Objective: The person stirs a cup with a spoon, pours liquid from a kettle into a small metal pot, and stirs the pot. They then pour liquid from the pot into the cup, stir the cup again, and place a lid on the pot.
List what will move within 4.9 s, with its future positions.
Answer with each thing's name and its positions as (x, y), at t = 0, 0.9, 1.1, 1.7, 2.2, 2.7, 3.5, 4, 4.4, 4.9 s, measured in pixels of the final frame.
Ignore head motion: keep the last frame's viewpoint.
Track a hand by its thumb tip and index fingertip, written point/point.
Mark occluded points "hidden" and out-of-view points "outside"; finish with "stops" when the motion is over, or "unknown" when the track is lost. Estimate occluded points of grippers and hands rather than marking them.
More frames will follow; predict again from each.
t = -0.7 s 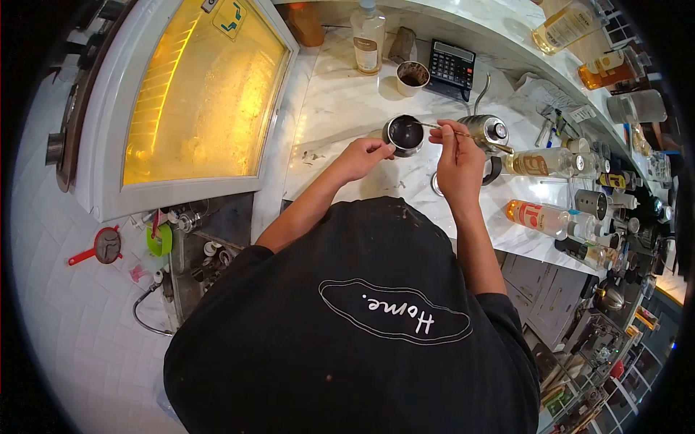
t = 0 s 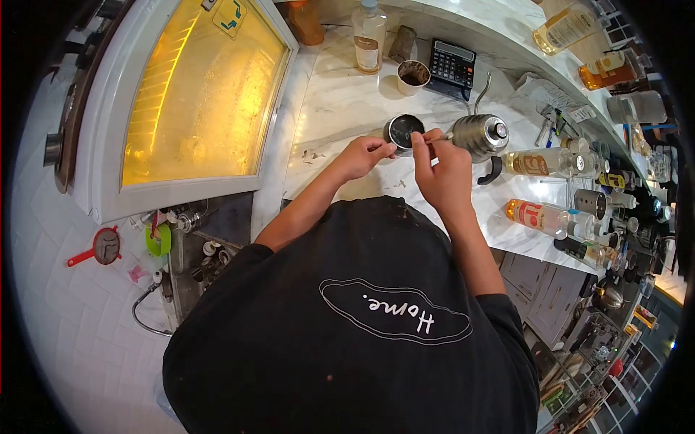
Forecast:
long metal bar spoon: (440, 139) (447, 141) (456, 132) (469, 149) (488, 156) (472, 149) (489, 124) (450, 35) (431, 36) (429, 36)
left hand: (393, 147)/(389, 159) (393, 147)/(392, 157) (394, 147)/(392, 158) (393, 148)/(391, 157) (375, 134)/(379, 137) (374, 139)/(376, 140) (370, 140)/(366, 128) (376, 155)/(373, 138) stops
right hand: (416, 140)/(420, 143) (433, 136)/(432, 140) (440, 124)/(431, 125) (466, 143)/(462, 143) (486, 152)/(478, 148) (477, 147)/(466, 145) (524, 129)/(507, 124) (448, 30)/(447, 39) (421, 41)/(426, 46) (431, 41)/(437, 45)

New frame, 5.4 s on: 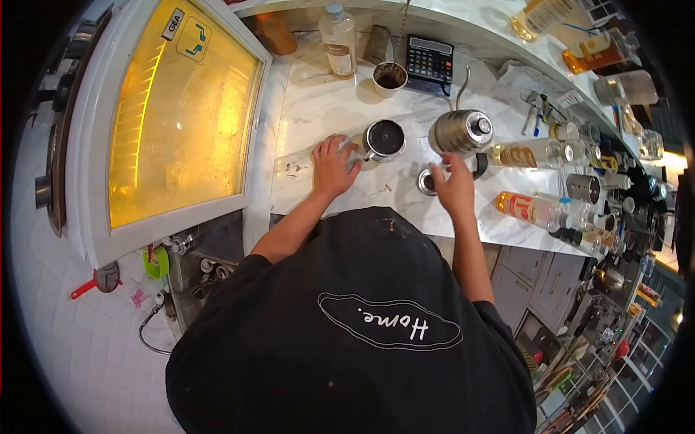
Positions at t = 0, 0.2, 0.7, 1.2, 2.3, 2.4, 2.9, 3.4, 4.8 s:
round metal lid: (430, 181) (430, 181) (428, 179) (423, 129) (405, 135) (404, 139) (399, 135) (401, 134) (389, 133)
left hand: (357, 163)/(355, 146) (361, 164)/(356, 148) (355, 184)/(348, 167) stops
right hand: (431, 166)/(443, 156) (422, 191)/(442, 167) (420, 191)/(438, 166) (415, 151)/(431, 110) (398, 155)/(408, 137) (397, 157)/(408, 140) (404, 142)/(409, 142) (412, 135)/(407, 137) (391, 133)/(404, 128)

